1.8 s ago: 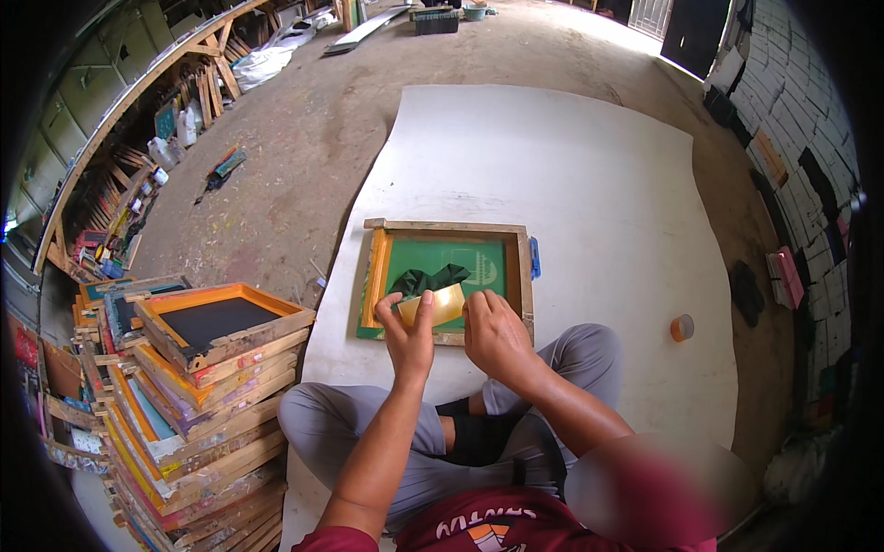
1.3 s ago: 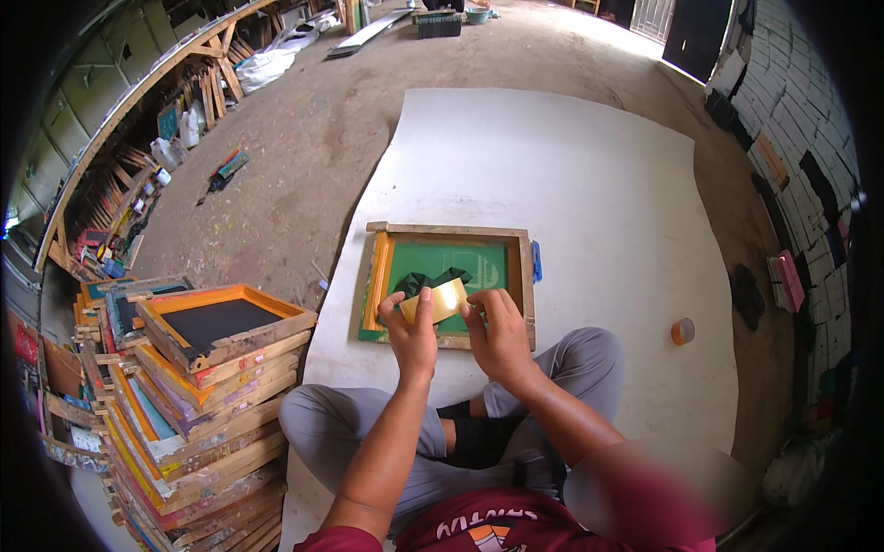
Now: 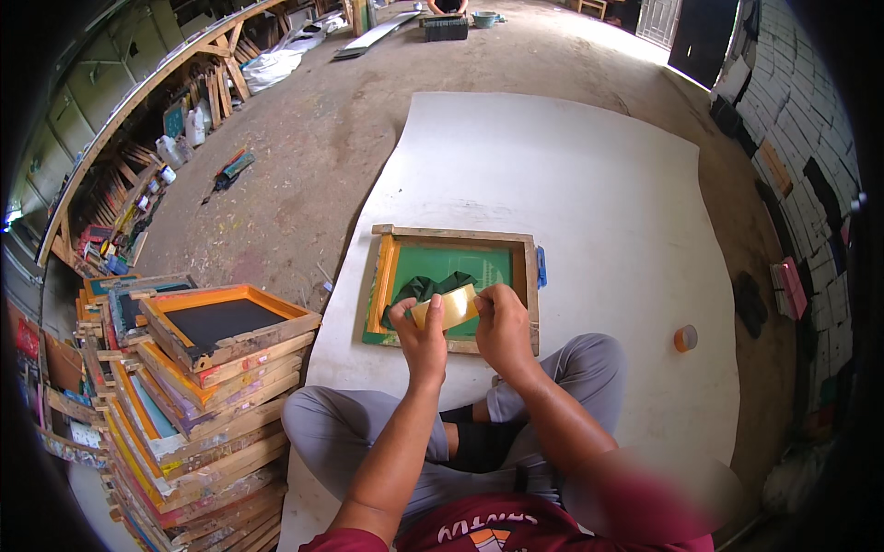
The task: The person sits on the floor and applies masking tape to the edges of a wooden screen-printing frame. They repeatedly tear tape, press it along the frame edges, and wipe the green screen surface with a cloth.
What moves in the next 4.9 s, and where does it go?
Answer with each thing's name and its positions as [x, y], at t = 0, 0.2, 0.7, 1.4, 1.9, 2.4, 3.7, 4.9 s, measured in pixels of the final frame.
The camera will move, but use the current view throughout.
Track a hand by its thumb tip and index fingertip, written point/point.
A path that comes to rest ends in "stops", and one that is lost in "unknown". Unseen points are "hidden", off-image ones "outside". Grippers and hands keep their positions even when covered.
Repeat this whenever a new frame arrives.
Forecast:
yellowish clear tape roll: [449, 308] [453, 311] [438, 330] [402, 325] [408, 321] [413, 318] [334, 338] [337, 338]
dark green cloth: [431, 287] [431, 287] [431, 287] [431, 287] [431, 287] [431, 287] [422, 294] [423, 306]
left hand: [433, 296]/[415, 300] [431, 302]/[416, 304] [402, 330]/[439, 314] [432, 322]/[393, 295] [426, 309]/[404, 289] [408, 308]/[404, 297] [293, 326]/[303, 324] [304, 325]/[314, 323]
right hand: [481, 301]/[483, 300] [489, 297]/[491, 302] [490, 279]/[486, 290] [402, 295]/[417, 293] [390, 301]/[406, 303] [409, 295]/[419, 297] [405, 311]/[398, 304] [385, 335]/[385, 333]

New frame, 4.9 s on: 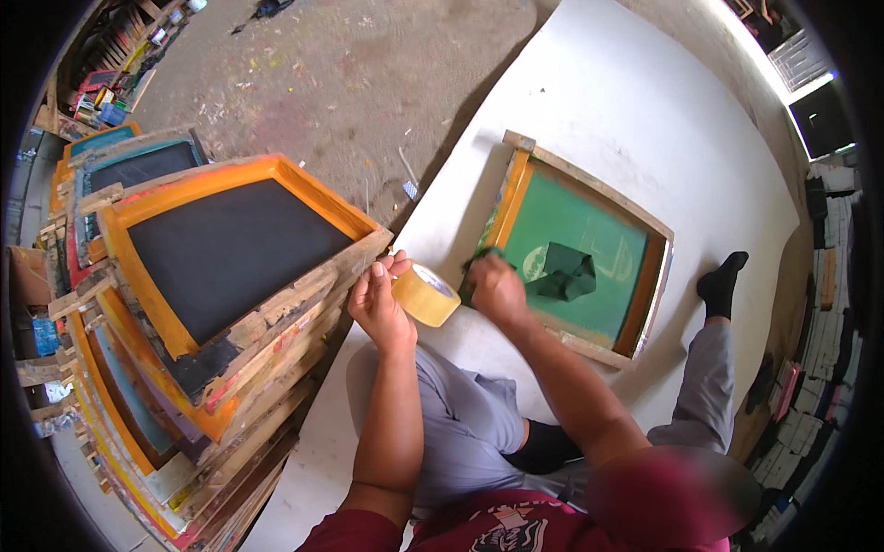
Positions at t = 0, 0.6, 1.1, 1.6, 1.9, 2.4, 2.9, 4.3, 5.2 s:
yellowish clear tape roll: [425, 295] [437, 288] [444, 277] [446, 277] [449, 292] [542, 362] [605, 393] [616, 385] [627, 383]
dark green cloth: [546, 273] [555, 261] [556, 233] [556, 233] [570, 221] stops
left hand: [374, 263]/[388, 258] [382, 262]/[395, 259] [386, 265]/[399, 264] [392, 264]/[402, 261] [393, 259]/[406, 257] [469, 289]/[474, 286] [518, 316]/[522, 310] [524, 336]/[517, 336] [474, 287]/[468, 287]
right hand: [472, 282]/[472, 279] [493, 237]/[495, 233] [502, 181]/[501, 180] [504, 198]/[505, 193] [576, 231]/[585, 215] [490, 360]/[531, 319] [568, 373]/[584, 350] [582, 385]/[592, 355] [617, 382]/[625, 361]

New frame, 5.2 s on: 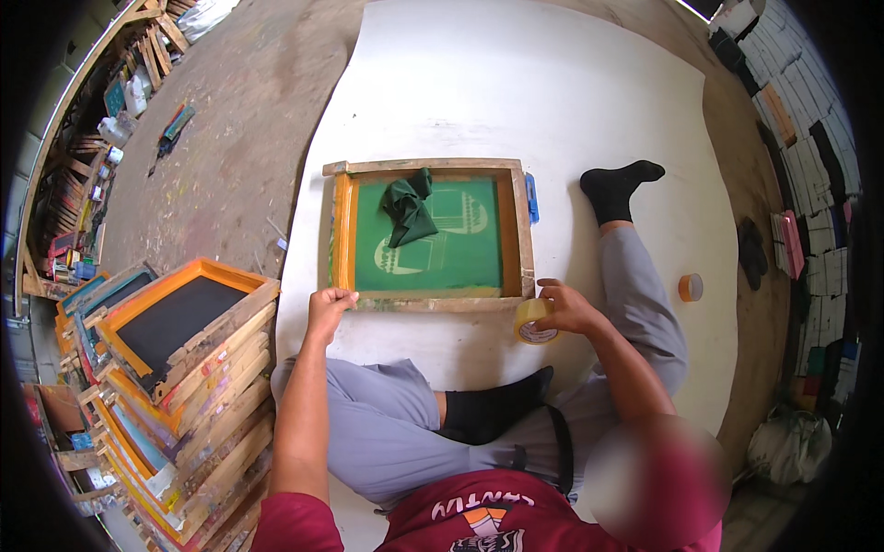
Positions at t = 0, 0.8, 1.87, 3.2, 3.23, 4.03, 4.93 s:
yellowish clear tape roll: [535, 322] [570, 294] [572, 247] [572, 232] stops
strip of clear tape: hidden hidden hidden [385, 317] [385, 315] [422, 294] [437, 292]
left hand: [356, 295]/[353, 297] [373, 312]/[370, 316] [343, 299]/[341, 302] [327, 325]/[314, 329] [322, 323]/[309, 327] [332, 301]/[329, 298] [361, 300]/[359, 300]
right hand: [536, 326]/[542, 302] [568, 312]/[569, 280] [569, 262]/[585, 236] [435, 320]/[439, 316] [440, 321]/[443, 316] [508, 291]/[510, 286] [512, 278]/[515, 278]

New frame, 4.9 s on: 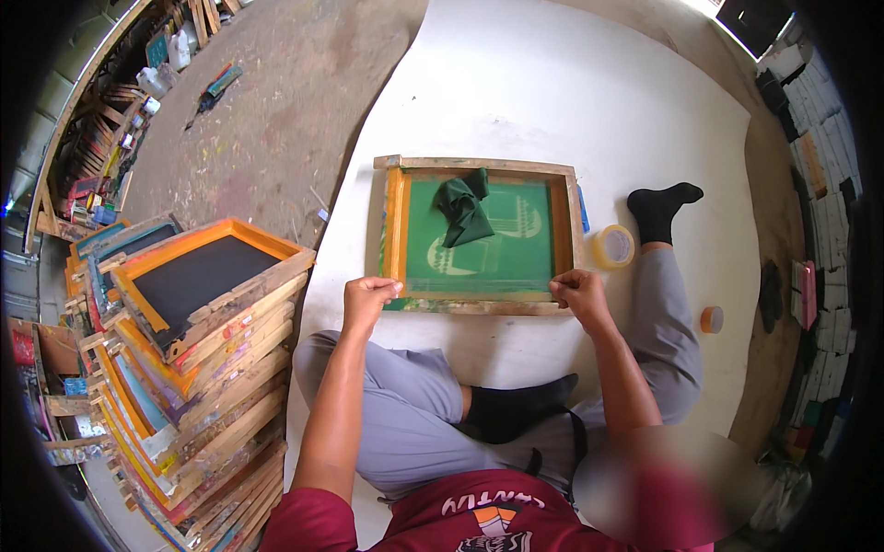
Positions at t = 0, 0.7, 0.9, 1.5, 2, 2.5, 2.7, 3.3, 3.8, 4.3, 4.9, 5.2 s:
left hand: [400, 284]/[397, 283] [401, 291]/[392, 278] [401, 287]/[392, 275] [402, 293]/[395, 288] [398, 295]/[397, 293] [398, 289]/[397, 286] [400, 292]/[398, 289] [393, 297]/[397, 297] stops
right hand: [551, 284]/[553, 284] [543, 290]/[546, 288] [544, 290]/[547, 287] [542, 292]/[551, 285] [543, 296]/[536, 291] [544, 290]/[547, 288] [545, 288]/[548, 286] [542, 293]/[536, 287] [541, 301]/[531, 299] stops

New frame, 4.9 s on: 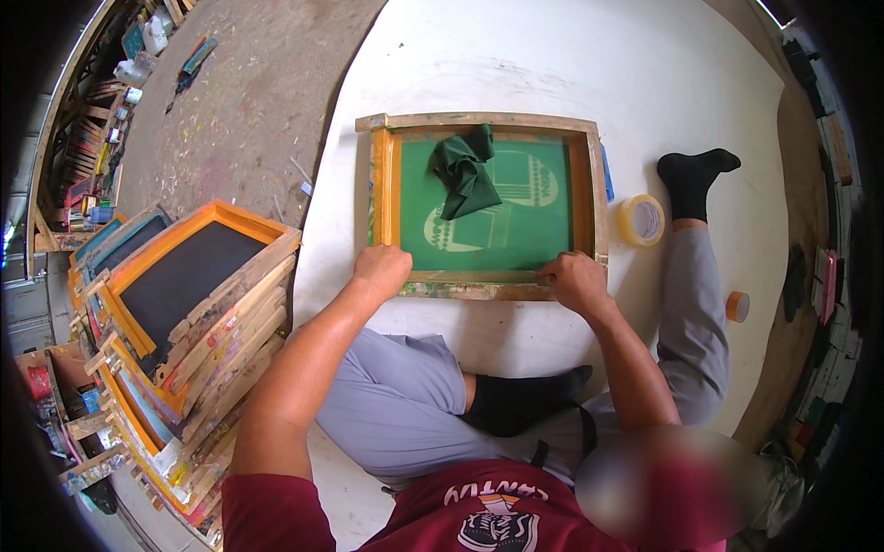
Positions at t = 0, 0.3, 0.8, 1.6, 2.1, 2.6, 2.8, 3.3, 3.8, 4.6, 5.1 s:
left hand: [391, 272]/[391, 273] [392, 271]/[392, 273] [397, 270]/[394, 273] [394, 270]/[393, 271] [391, 268]/[389, 269] [430, 287]/[426, 262] [439, 306]/[440, 278] [419, 298]/[412, 280] stops
right hand: [557, 278]/[544, 274] [558, 279]/[544, 273] [557, 279]/[545, 276] [558, 277]/[545, 272] [551, 286]/[547, 271] [524, 285]/[528, 262] [498, 304]/[503, 279] [510, 304]/[517, 276] [500, 305]/[505, 282] [519, 307]/[535, 287] [533, 310]/[555, 281]

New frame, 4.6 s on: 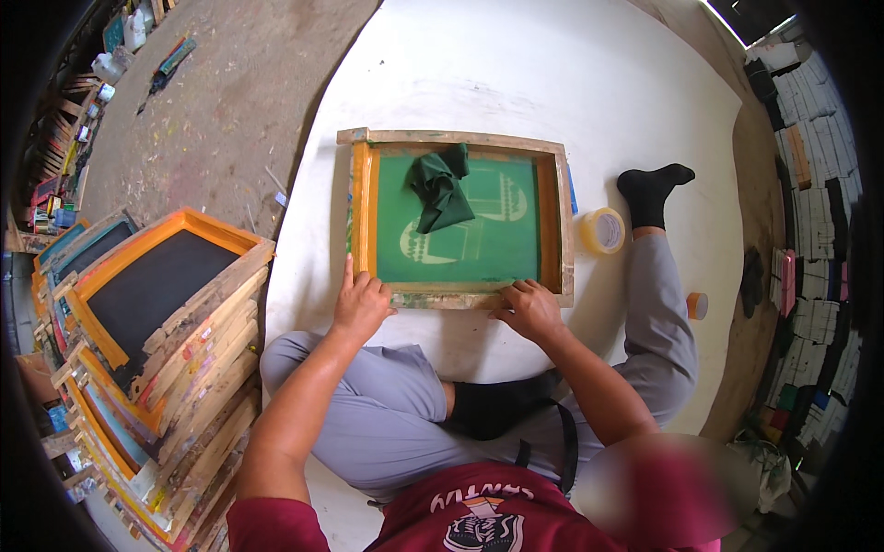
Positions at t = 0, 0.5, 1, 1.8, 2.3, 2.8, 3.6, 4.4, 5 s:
yellowish clear tape roll: [602, 232] [602, 232] [602, 232] [602, 232] [602, 232] [602, 232] [599, 228] [577, 295] [572, 313]
left hand: [390, 313]/[382, 291] [386, 314]/[380, 290] [373, 297]/[362, 277] [366, 286]/[355, 277] [365, 281]/[354, 276] [366, 282]/[358, 273] [364, 254]/[349, 241] [546, 236]/[539, 222] [535, 247]/[516, 230]
right hand: [491, 316]/[505, 296] [504, 318]/[524, 290] [468, 324]/[485, 289] [377, 323]/[371, 294] [375, 319]/[368, 289] [388, 304]/[384, 289] [590, 246]/[595, 233] [581, 322]/[591, 293] [592, 315]/[603, 304]

